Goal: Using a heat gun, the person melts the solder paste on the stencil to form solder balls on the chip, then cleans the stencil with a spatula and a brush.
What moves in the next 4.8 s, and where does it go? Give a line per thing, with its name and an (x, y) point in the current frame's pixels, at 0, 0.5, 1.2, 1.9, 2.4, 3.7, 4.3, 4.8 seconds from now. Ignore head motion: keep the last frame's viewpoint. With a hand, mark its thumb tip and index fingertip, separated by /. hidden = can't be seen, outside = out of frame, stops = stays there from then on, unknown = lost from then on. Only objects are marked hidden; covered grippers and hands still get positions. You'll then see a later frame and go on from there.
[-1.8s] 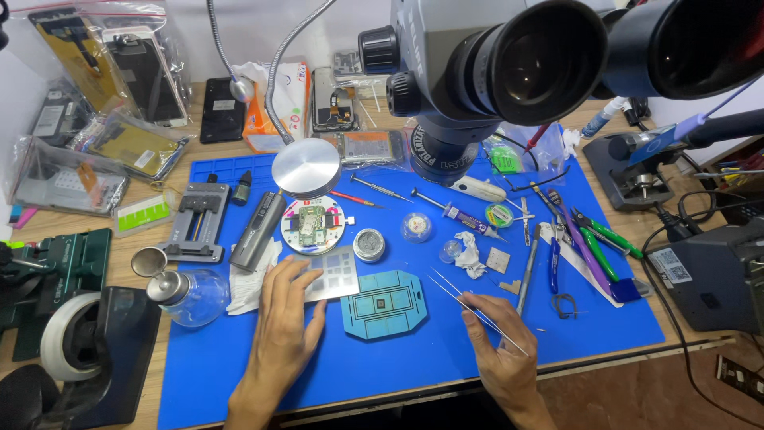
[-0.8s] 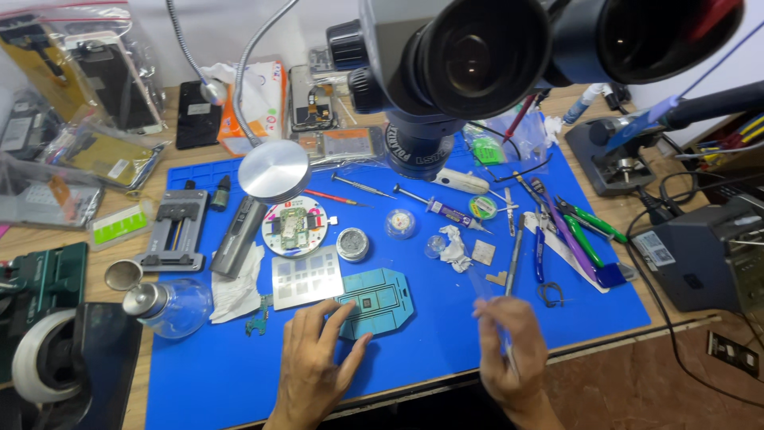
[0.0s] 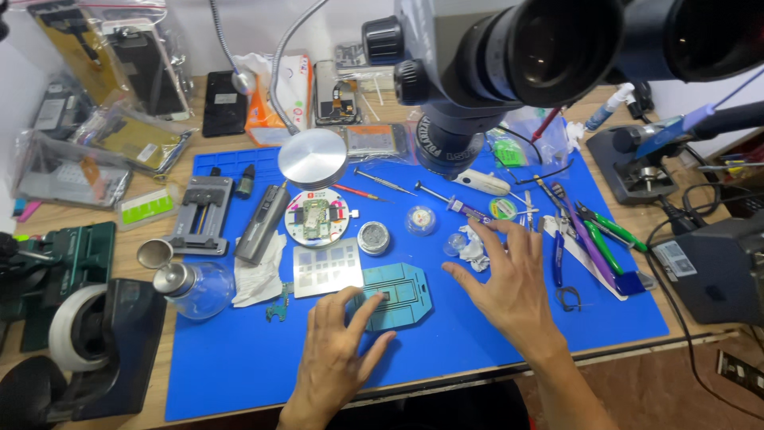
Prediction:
small clear dropper bottle: (455, 244) (455, 244) (455, 244) (455, 244) (455, 244) hidden (409, 287) (409, 287)
left hand: (391, 334)/(381, 295) (387, 330)/(376, 295) (387, 329)/(378, 299) (384, 328)/(370, 301) (382, 327)/(364, 308) (377, 324)/(364, 311) stops
right hand: (448, 268)/(470, 222) (397, 318)/(390, 288) (396, 317)/(389, 289) (396, 315)/(387, 289) (418, 311)/(424, 281) (432, 285)/(417, 254) (416, 294)/(406, 273) (418, 292)/(406, 273)

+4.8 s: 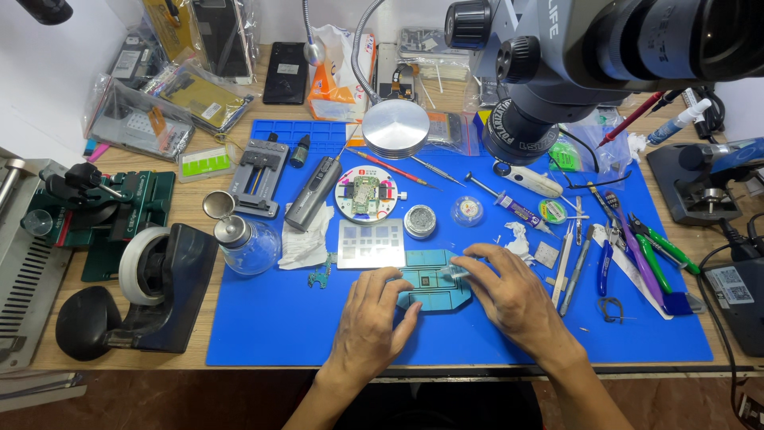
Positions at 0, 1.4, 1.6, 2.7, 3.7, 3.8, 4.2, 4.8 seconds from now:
small clear dropper bottle: (455, 272) (492, 271) (508, 265) (507, 268) (451, 288) (425, 309) (388, 292) (397, 286)
purple toothbrush: (637, 252) (637, 252) (637, 252) (637, 252) (494, 284) (462, 300) (508, 272) (502, 287)
left hand: (418, 303)/(409, 288) (419, 304)/(409, 289) (418, 303)/(409, 290) (411, 297)/(408, 285) (436, 326)/(423, 279) (437, 328)/(430, 290) (396, 298)/(400, 275) (400, 294)/(407, 273)
right hand: (464, 278)/(455, 257) (488, 288)/(500, 262) (501, 281)/(518, 251) (618, 249)/(622, 241) (450, 300)/(451, 269) (426, 315)/(424, 288) (508, 284)/(500, 265) (508, 301)/(503, 281)

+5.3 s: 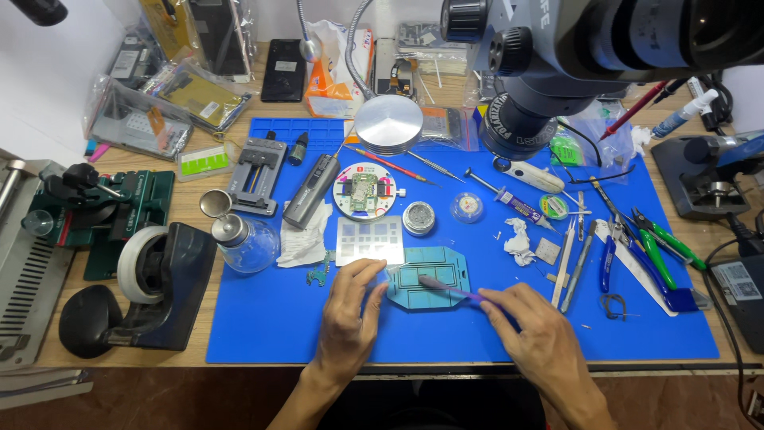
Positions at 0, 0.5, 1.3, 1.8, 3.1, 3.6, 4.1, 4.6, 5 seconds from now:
small clear dropper bottle: (382, 278) (381, 278) (391, 280) (377, 272) (405, 285) (378, 274) (366, 271) (358, 297) (358, 301)
purple toothbrush: (475, 297) (472, 311) (481, 288) (479, 294) (494, 287) (479, 295) (475, 296) (504, 266) (508, 273)
left hand: (383, 287)/(382, 262) (384, 287)/(383, 262) (396, 286)/(397, 263) (381, 282)/(380, 258) (403, 293)/(411, 272) (380, 281)/(379, 257) (370, 281)/(364, 254) (371, 298)/(364, 279) (374, 310)/(356, 273)
right hand: (483, 310)/(479, 292) (483, 323)/(474, 306) (491, 303)/(488, 290) (488, 308)/(482, 294) (503, 302)/(496, 289) (488, 310)/(481, 294) (482, 309)/(477, 293) (506, 272)/(510, 262) (423, 298)/(423, 286)

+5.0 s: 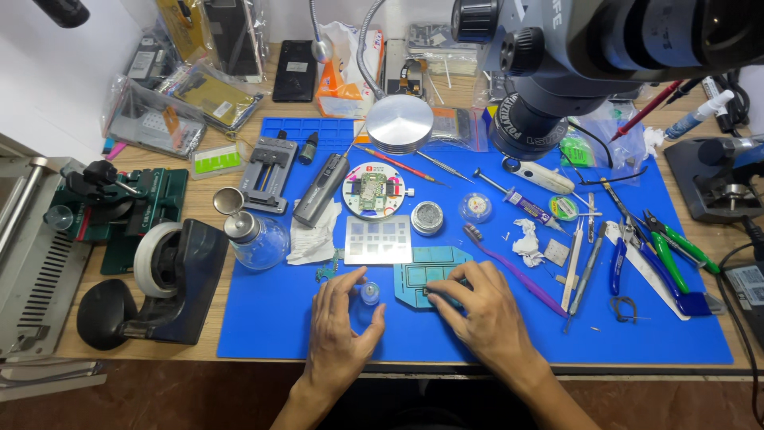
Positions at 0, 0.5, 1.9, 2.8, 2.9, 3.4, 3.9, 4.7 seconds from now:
tiny black chip: (426, 290) hidden (389, 139) (359, 139) (360, 138) (359, 134) (361, 140) (362, 143)
left hand: (382, 309)/(364, 271) (367, 311)/(357, 293) (404, 172)/(404, 174) (401, 186)/(404, 185) (399, 186)/(404, 184) (404, 186)/(398, 193) (376, 165)/(385, 205) (397, 183)/(392, 200)
right hand: (431, 298)/(431, 285) (434, 302)/(420, 293) (418, 179)/(425, 161) (410, 193)/(418, 187) (412, 195)/(416, 185) (410, 194)/(412, 184) (413, 195)/(415, 186) (411, 198)/(416, 190)

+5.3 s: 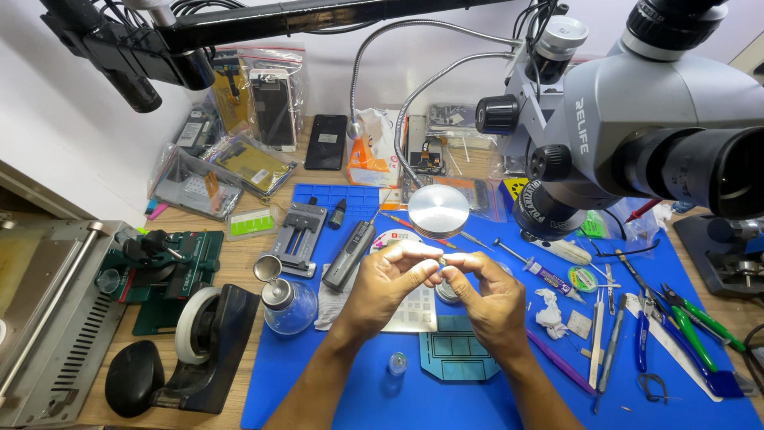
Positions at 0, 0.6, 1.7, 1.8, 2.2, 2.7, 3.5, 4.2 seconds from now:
tiny black chip: (442, 262) (439, 263) (437, 261) (437, 260) (437, 262) (436, 261) (438, 265) (493, 300)
left hand: (435, 268)/(441, 254) (434, 269)/(437, 257) (434, 269)/(429, 257) (436, 265)/(430, 259) (410, 240)/(426, 264) (437, 268)/(432, 271) (433, 263)/(435, 261) (422, 314)/(432, 311)
right hand: (449, 271)/(446, 261) (443, 271)/(449, 267) (439, 273)/(442, 266) (440, 272)/(443, 265) (445, 274)/(446, 264) (441, 275)/(442, 266) (444, 266)/(435, 271) (498, 312)/(489, 316)

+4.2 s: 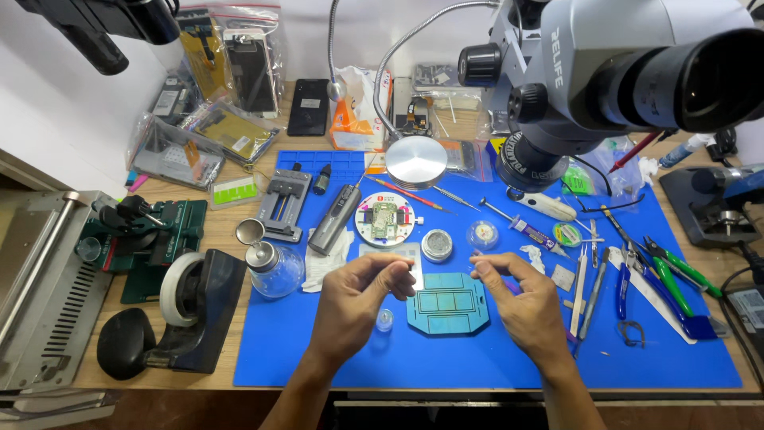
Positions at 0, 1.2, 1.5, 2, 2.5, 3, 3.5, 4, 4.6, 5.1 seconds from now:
tiny black chip: (475, 254) (476, 304) (478, 308) (476, 301) (474, 293) (463, 301) (445, 303) (395, 209) (402, 216) (404, 222)
left hand: (402, 268)/(414, 265) (450, 295)/(463, 281) (479, 309)/(475, 288) (482, 332)/(478, 324) (456, 302)/(461, 274) (459, 313)/(454, 276) (439, 315)/(438, 278) (388, 217)/(368, 190) (400, 228)/(373, 196) (401, 231)/(379, 206)
right hand: (480, 266)/(472, 271) (483, 316)/(479, 299) (482, 321)/(481, 306) (484, 336)/(481, 321) (476, 304)/(477, 291) (467, 313)/(465, 293) (452, 316)/(453, 283) (457, 302)/(458, 287) (453, 304)/(452, 290) (453, 302)/(451, 289)

